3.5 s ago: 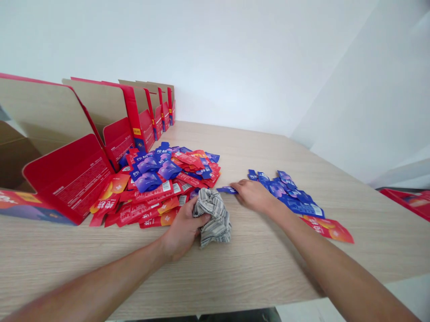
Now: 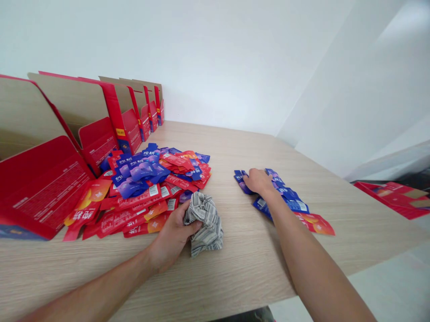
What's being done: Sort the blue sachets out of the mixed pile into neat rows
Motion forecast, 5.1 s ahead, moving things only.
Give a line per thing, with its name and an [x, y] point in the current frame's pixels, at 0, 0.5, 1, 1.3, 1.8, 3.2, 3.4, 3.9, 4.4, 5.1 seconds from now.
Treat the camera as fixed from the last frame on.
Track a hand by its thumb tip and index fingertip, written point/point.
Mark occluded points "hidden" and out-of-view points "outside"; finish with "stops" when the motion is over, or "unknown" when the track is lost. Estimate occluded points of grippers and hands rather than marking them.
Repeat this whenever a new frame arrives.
striped grey cloth: [205, 223] [205, 225] [195, 232] [194, 234] [202, 229] [192, 241] [199, 229] [203, 224] [201, 228] [194, 232]
blue sachet: [246, 176] [215, 194] [195, 202] [192, 208] [205, 200] [119, 172] hidden hidden hidden hidden
blue sachet: [242, 182] [237, 186] [237, 186] [237, 186] [237, 186] [237, 186] [237, 186] [229, 178] [205, 199] [195, 209]
right hand: [246, 176]/[248, 180] [218, 179]/[214, 179] [191, 212]/[195, 189] [200, 223]/[191, 200] [206, 198]/[202, 188] [125, 167]/[123, 167] [157, 168]/[155, 170] [226, 185]/[227, 182] [210, 191]/[207, 175] [198, 225]/[194, 202]

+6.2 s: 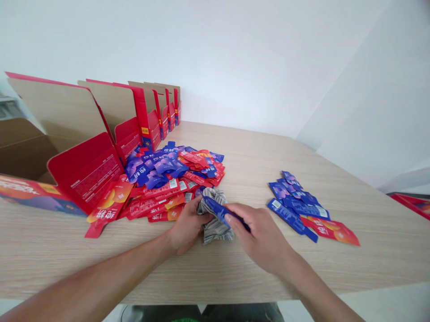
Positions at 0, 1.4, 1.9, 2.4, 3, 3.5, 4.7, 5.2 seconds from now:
blue sachet: [222, 213] [182, 154] stops
blue sachet: [290, 179] [280, 173] [238, 176] [212, 192] [217, 208] [228, 200] [167, 164] [165, 164]
right hand: [225, 213]/[218, 216] [278, 176]/[284, 176] [240, 180]/[233, 175] [211, 204]/[210, 189] [217, 218]/[211, 202] [226, 192]/[226, 184] [167, 156]/[171, 164] [224, 166]/[223, 164]

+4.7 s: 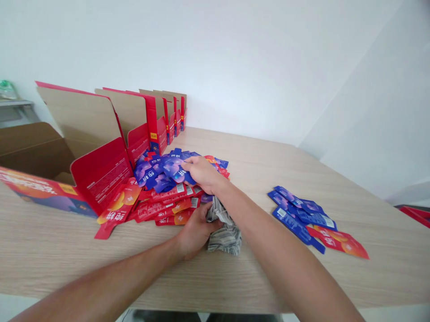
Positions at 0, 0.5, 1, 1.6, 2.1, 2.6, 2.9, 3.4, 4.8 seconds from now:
blue sachet: [287, 195] [287, 195] [282, 187] [218, 201] [234, 221] [222, 208] [228, 221] [195, 163] hidden
right hand: [177, 161]/[180, 168] [230, 172]/[229, 170] [280, 185]/[284, 191] [225, 216]/[215, 199] [239, 215]/[226, 209] [225, 220]/[220, 207] [237, 234]/[222, 220] [198, 166]/[192, 171] unknown

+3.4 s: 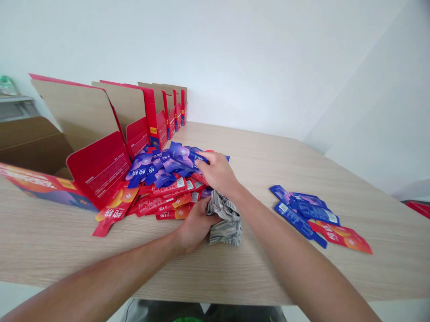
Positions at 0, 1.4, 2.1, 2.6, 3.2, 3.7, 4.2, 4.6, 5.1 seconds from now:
striped grey cloth: [225, 220] [227, 218] [216, 225] [224, 228] [215, 226] [226, 219] [222, 226] [227, 219] [227, 220]
blue sachet: [280, 194] hidden [218, 201] [238, 203] [224, 213] [195, 165] [176, 155] hidden hidden
blue sachet: [296, 221] [296, 221] [296, 221] [296, 221] [296, 221] [296, 221] [296, 221] [296, 221] [259, 210]
blue sachet: hidden hidden [306, 196] [306, 196] [306, 196] [306, 196] [306, 196] [286, 189] [266, 182]
blue sachet: [316, 212] [316, 212] [316, 212] [316, 212] [316, 212] [316, 212] [316, 212] [316, 212] [265, 196]
red and orange sachet: [342, 237] [342, 237] [342, 237] [342, 237] [342, 237] [342, 237] [342, 237] [342, 237] [333, 234]

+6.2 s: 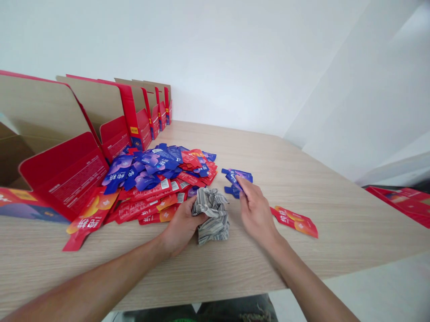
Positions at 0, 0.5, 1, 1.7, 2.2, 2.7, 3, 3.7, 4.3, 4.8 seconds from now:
striped grey cloth: [212, 216] [204, 226] [209, 226] [206, 224] [208, 217] [207, 224] [206, 222] [211, 217] [206, 222] [210, 226]
blue sachet: [236, 182] [199, 212] [208, 206] [218, 222] [215, 222] [148, 160] [57, 266] stops
blue sachet: [242, 175] [242, 175] [242, 175] [242, 175] [242, 175] [242, 175] [242, 175] [238, 171] [202, 198] [214, 204]
left hand: [221, 216]/[216, 201] [216, 218]/[214, 204] [219, 221]/[215, 201] [216, 224]/[214, 207] [219, 221]/[214, 204] [218, 218]/[214, 202] [217, 220]/[214, 204] stops
right hand: [238, 194]/[231, 177] [207, 227]/[199, 202] [216, 198]/[210, 187] [225, 212]/[217, 216] [225, 226]/[214, 222] [153, 154]/[155, 160] [162, 159]/[165, 152] [237, 171]/[239, 171] [216, 216]/[209, 218] [218, 193]/[219, 195]

